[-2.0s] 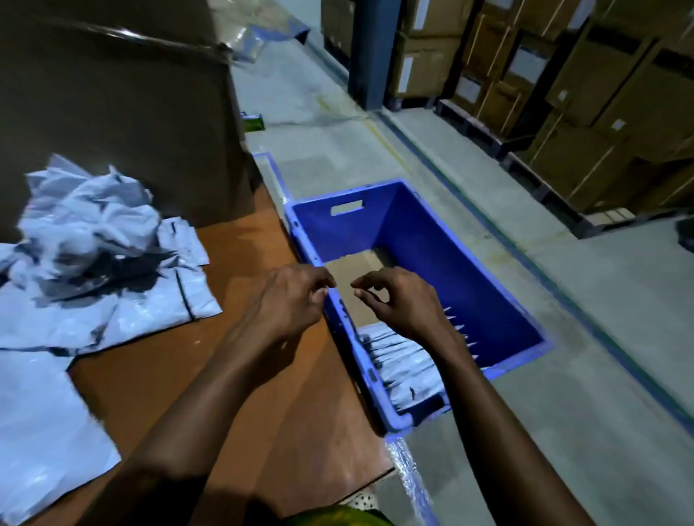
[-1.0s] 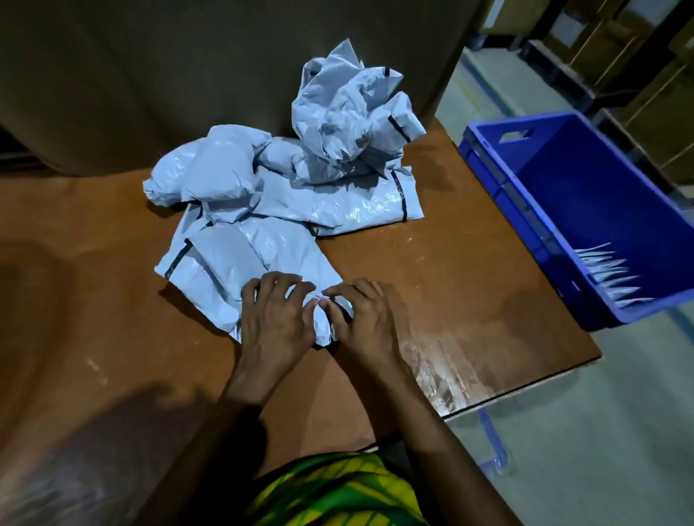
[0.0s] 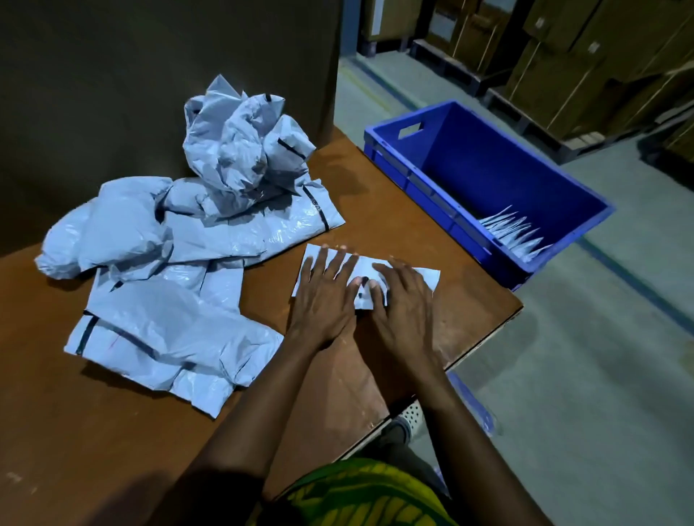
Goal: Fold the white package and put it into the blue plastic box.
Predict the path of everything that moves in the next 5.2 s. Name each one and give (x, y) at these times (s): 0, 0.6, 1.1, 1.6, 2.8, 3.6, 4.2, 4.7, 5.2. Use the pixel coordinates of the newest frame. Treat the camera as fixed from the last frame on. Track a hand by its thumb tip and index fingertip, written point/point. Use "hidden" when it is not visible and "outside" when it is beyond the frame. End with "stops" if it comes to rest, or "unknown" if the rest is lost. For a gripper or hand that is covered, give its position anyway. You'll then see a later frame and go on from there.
white plastic mailer package: (367, 279) (361, 289) (362, 290) (362, 290) (366, 294) (360, 292) stops
left hand: (355, 278)/(350, 258) (356, 290)/(345, 264) (353, 292)/(344, 260) (353, 290)/(343, 260) (326, 337)/(299, 306) (321, 315)/(301, 288) (360, 291)/(357, 261) (366, 289)/(364, 268) (392, 294)/(398, 273)
right hand: (378, 284)/(380, 271) (368, 281)/(374, 259) (368, 285)/(377, 257) (366, 284)/(376, 257) (313, 296)/(299, 270) (343, 273)/(337, 252) (376, 278)/(378, 256) (415, 298)/(407, 286) (418, 301)/(415, 289)

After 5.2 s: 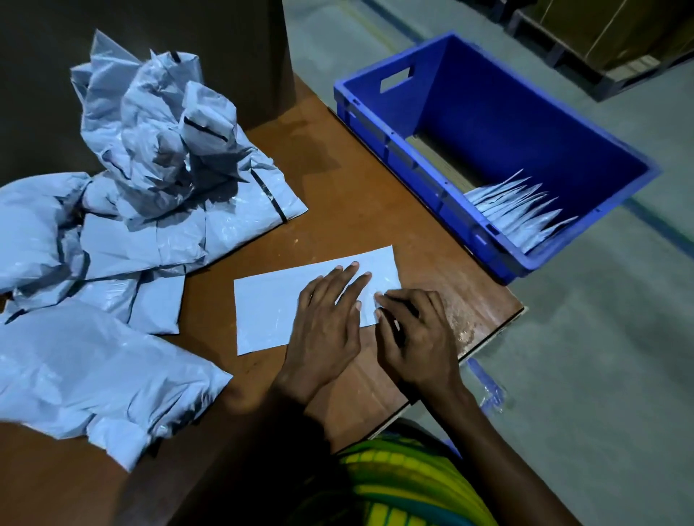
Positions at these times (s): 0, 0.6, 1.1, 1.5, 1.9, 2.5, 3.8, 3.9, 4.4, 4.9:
white plastic mailer package: (317, 300) (316, 300) (314, 299) (315, 298) (315, 298) (315, 298) (315, 297) (316, 297) (315, 295) (310, 239)
left hand: (356, 302)/(366, 274) (358, 272)/(371, 265) (340, 305)/(351, 287) (320, 313)/(326, 297) (311, 315)/(321, 300) (269, 346)/(288, 328) (308, 305)/(294, 267) (306, 305)/(293, 268) (310, 305)/(291, 261) (260, 257)/(262, 238)
right hand: (386, 310)/(384, 295) (381, 317)/(372, 305) (377, 288)/(368, 285) (367, 275)/(368, 270) (350, 283)/(338, 273) (309, 298)/(297, 292) (324, 301)/(315, 270) (324, 301)/(316, 272) (327, 301)/(317, 265) (353, 227)/(350, 212)

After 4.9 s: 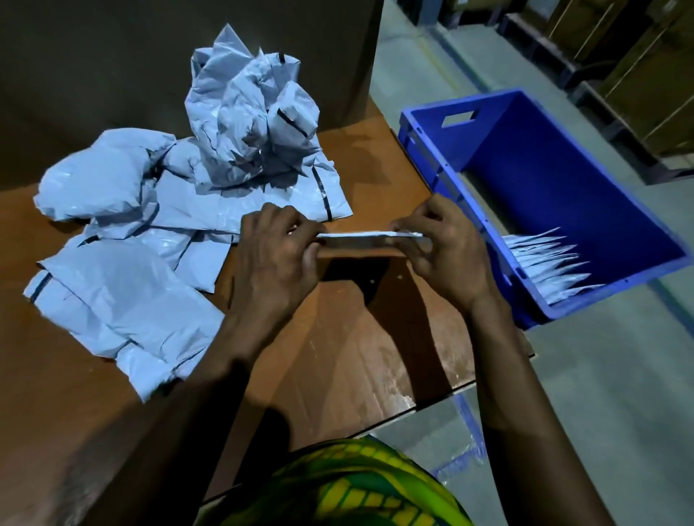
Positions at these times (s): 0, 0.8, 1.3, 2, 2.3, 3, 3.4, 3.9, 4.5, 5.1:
white plastic mailer package: (356, 237) (346, 275) (347, 278) (346, 277) (347, 277) (349, 278) (348, 279) (347, 276) stops
left hand: (309, 242)/(314, 225) (354, 315)/(370, 289) (356, 308)/(371, 291) (345, 277)/(348, 262) (327, 299)/(333, 287) (303, 303)/(312, 290) (302, 306)/(310, 292) (303, 308)/(309, 294) (341, 283)/(329, 240) (345, 270)/(338, 235)
right hand: (396, 237)/(396, 223) (395, 298)/(394, 290) (394, 265)/(398, 263) (369, 286)/(368, 277) (369, 300)/(365, 288) (337, 279)/(329, 264) (315, 271)/(304, 258) (300, 275)/(280, 253) (360, 278)/(362, 245) (359, 268)/(359, 240)

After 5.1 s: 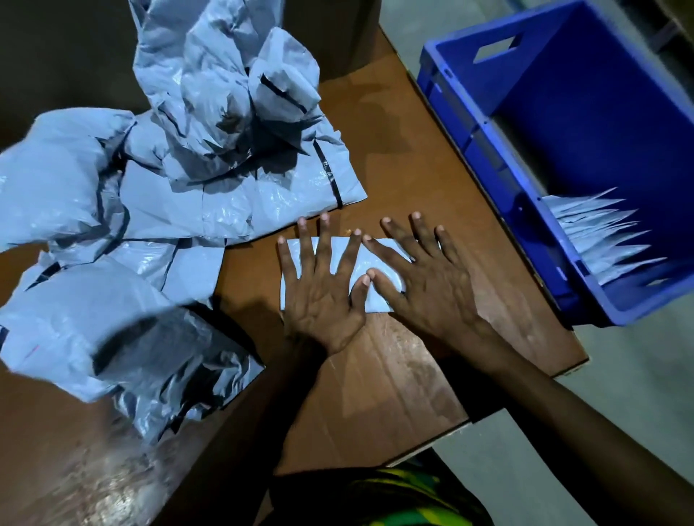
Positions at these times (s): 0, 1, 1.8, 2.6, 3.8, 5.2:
white plastic mailer package: (363, 274) (374, 279) (385, 291) (373, 288) (373, 289) (616, 135)
left hand: (363, 271)/(352, 227) (308, 318)/(330, 282) (349, 270)/(334, 235) (373, 295)/(361, 251) (309, 287)/(297, 249) (552, 134)/(534, 134)
right hand: (380, 267)/(377, 231) (446, 320)/(436, 288) (421, 271)/(424, 242) (394, 294)/(397, 258) (404, 300)/(419, 257) outside/(693, 104)

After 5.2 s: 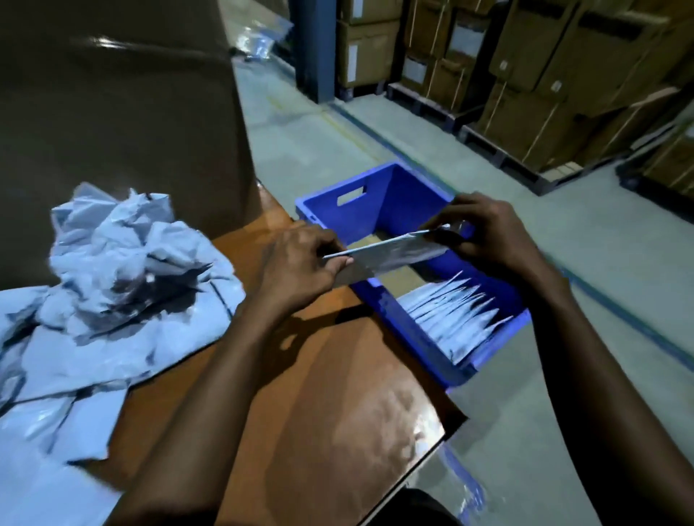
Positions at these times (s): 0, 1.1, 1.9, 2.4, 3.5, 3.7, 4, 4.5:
white plastic mailer package: (388, 253) (422, 279) (418, 288) (423, 286) (433, 286) stops
white plastic mailer package with black stripe: (182, 323) (182, 323) (182, 323) (182, 323) (182, 323) (182, 323) (189, 328) (238, 313)
left hand: (349, 259)/(340, 260) (395, 291)/(389, 282) (397, 293)/(392, 309) (395, 299)/(392, 302) (264, 322)/(278, 310) (182, 367)/(194, 343) (163, 381)/(170, 348) (207, 351)/(221, 332)
right hand: (434, 236)/(425, 229) (448, 268)/(440, 269) (419, 282)/(437, 288) (422, 279)/(426, 285) (325, 301)/(316, 293) (244, 339)/(235, 328) (218, 341)/(203, 309) (287, 318)/(274, 305)

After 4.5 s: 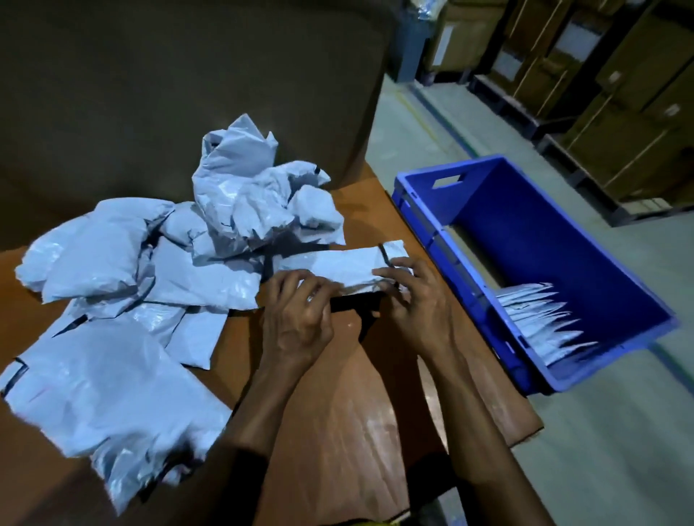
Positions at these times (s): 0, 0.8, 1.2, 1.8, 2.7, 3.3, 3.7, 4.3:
white plastic mailer package with black stripe: (342, 269) (374, 314) (370, 364) (369, 361) (370, 362) (368, 364) (374, 367) (375, 367)
left hand: (315, 297)/(330, 282) (384, 317)/(372, 287) (372, 378)/(366, 343) (367, 364)/(362, 326) (361, 360)/(356, 322) (360, 373)/(351, 332) (320, 430)/(306, 386) (308, 420)/(307, 383)
right hand: (388, 285)/(379, 270) (396, 309)/(394, 286) (391, 370)/(390, 340) (387, 353)/(395, 322) (378, 352)/(379, 321) (379, 369)/(383, 334) (332, 370)/(319, 341) (304, 359)/(296, 330)

